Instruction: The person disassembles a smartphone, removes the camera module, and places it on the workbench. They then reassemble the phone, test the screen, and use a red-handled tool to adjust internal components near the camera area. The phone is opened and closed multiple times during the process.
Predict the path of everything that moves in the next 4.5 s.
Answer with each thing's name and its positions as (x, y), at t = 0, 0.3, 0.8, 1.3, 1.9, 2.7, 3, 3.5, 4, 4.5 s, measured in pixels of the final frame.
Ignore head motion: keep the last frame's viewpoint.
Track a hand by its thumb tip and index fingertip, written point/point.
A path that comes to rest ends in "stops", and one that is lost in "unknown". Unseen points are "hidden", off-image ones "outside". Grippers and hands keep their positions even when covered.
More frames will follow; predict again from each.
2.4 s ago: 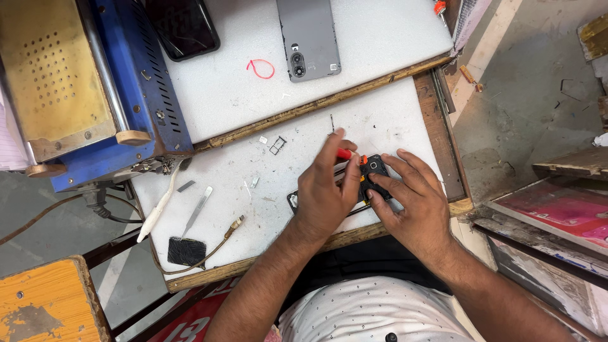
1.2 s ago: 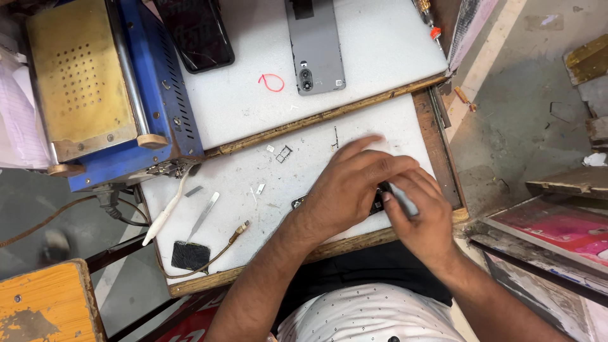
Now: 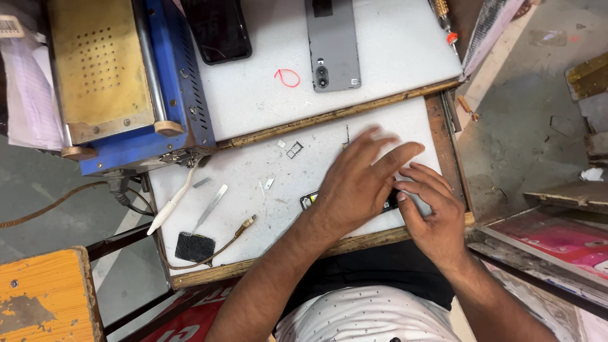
smartphone with exposed battery: (388, 201) (386, 200) (388, 197) (390, 196) (352, 200) (367, 193) (340, 190) (323, 190) stops
red-handled screwdriver: hidden hidden hidden hidden (237, 175) (230, 185) stops
left hand: (392, 173)/(413, 146) (400, 168)/(412, 141) (398, 170)/(418, 151) (395, 171)/(418, 151) (254, 186)/(244, 169) (371, 222)/(369, 195) (328, 204)/(330, 168) (287, 176)/(342, 165) (282, 179)/(339, 165) (283, 182)/(342, 171)
right hand: (401, 196)/(397, 184) (400, 194)/(398, 183) (400, 194)/(399, 182) (402, 191)/(400, 180) (403, 197)/(398, 185) (416, 191)/(416, 172) (419, 192)/(415, 176) (418, 193)/(413, 181) (414, 194)/(407, 185) (414, 194)/(407, 185)

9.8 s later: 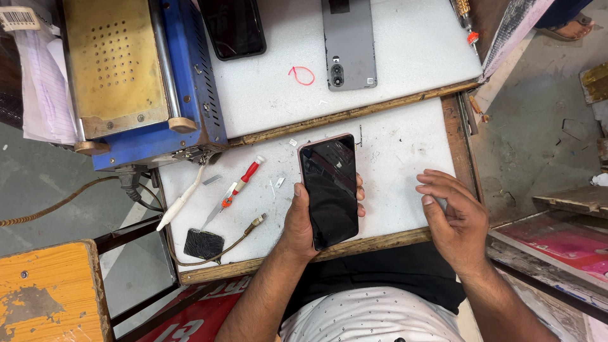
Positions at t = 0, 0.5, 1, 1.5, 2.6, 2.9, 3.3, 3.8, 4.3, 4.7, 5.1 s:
smartphone with exposed battery: (330, 192) (328, 192) (332, 190) (336, 189) (387, 191) (385, 186) (385, 185) (384, 183) (382, 183) (382, 186) (382, 195)
left hand: (294, 185)/(350, 169) (294, 186)/(349, 166) (298, 187)/(351, 163) (302, 186)/(354, 165) (394, 216)/(379, 166) (390, 214)/(383, 168) (390, 212)/(382, 165) (394, 212)/(393, 171) (393, 214)/(388, 169) (393, 217)/(386, 173) (384, 214)/(396, 185)
right hand: (424, 198)/(419, 190) (424, 198)/(419, 190) (427, 193)/(421, 186) (427, 191)/(421, 182) (417, 188)/(412, 171) (406, 187)/(402, 162) (404, 189)/(401, 159) (410, 194)/(405, 146) (411, 199)/(403, 146) (409, 204)/(402, 149) (416, 210)/(413, 153)

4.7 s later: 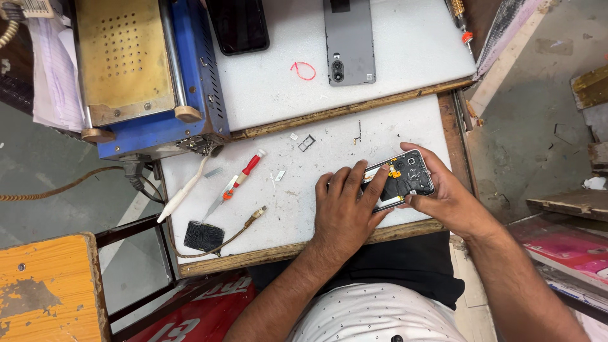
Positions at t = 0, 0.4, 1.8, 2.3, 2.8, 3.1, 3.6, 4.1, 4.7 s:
smartphone with exposed battery: (380, 183) (380, 192) (371, 192) (355, 181) (356, 172) (356, 176) (370, 177) (396, 175) (381, 181)
brown braided charging cable: (187, 256) (187, 256) (187, 256) hidden hidden hidden hidden (152, 226) (161, 231)
left hand: (390, 214)/(384, 170) (381, 210)/(394, 180) (378, 224)/(388, 179) (288, 198)/(277, 176) (311, 189)/(303, 173) (318, 182)/(313, 169) (316, 197)/(314, 179) (336, 204)/(339, 193) (330, 206)/(322, 167)
right hand: (406, 201)/(400, 147) (413, 207)/(410, 152) (398, 207)/(396, 162) (384, 189)/(389, 145) (388, 185)/(390, 143) (391, 186)/(391, 143) (402, 183)/(404, 150) (424, 179)/(424, 144) (410, 187)/(411, 149)

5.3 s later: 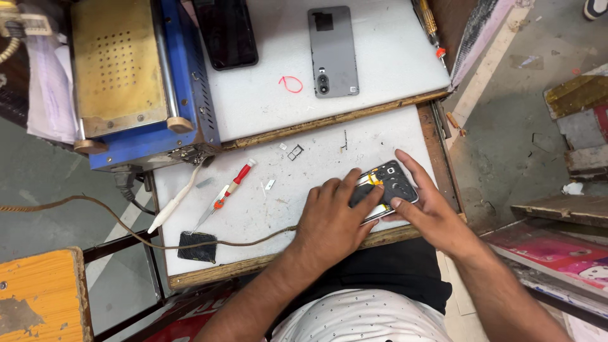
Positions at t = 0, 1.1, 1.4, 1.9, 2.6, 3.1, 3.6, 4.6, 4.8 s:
smartphone with exposed battery: (366, 195) (350, 191) (356, 191) (370, 182) (347, 194) (347, 189) (346, 187) (342, 211) (347, 206)
left hand: (373, 225)/(379, 191) (317, 213)/(312, 199) (356, 214)/(351, 191) (361, 197)/(362, 184) (320, 216)/(313, 196) (320, 208)/(317, 189) (315, 206)/(314, 191) (305, 225)/(298, 205) (238, 197)/(225, 184)
right hand: (391, 203)/(396, 153) (369, 196)/(368, 188) (372, 200)/(369, 187) (372, 198)/(374, 185) (371, 198)/(374, 184) (375, 189)/(379, 176) (373, 190)/(375, 169) (383, 223)/(384, 208) (380, 226)/(381, 209)

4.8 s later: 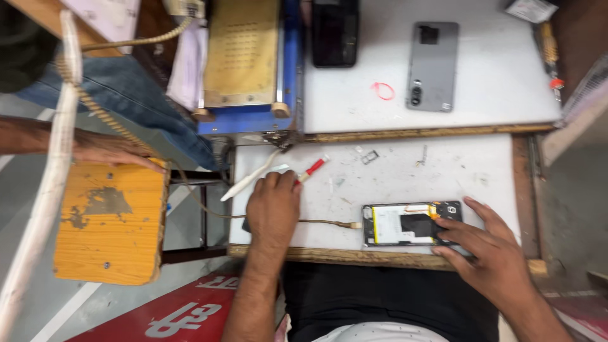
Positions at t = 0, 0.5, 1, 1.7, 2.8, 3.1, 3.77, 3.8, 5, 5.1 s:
red-handled screwdriver: (303, 178) (294, 176) (326, 154) (334, 145) (413, 211) (415, 212) (440, 224) (440, 223) (438, 214) (438, 213)
left hand: (300, 188)/(291, 173) (295, 185)/(289, 178) (338, 166)/(309, 133) (335, 147)/(320, 136) (407, 219)/(395, 187) (408, 219)/(398, 186) (428, 229)/(433, 213) (430, 229)/(436, 214) (432, 221)/(452, 198) (423, 219)/(433, 191)
right hand: (437, 251)/(443, 234) (427, 258)/(429, 236) (426, 260)/(431, 242) (426, 252)/(430, 235) (422, 249)/(426, 238) (422, 249)/(424, 240) (424, 249)/(427, 241) (425, 250)/(427, 241) (423, 246)/(425, 233) (423, 246)/(424, 233)

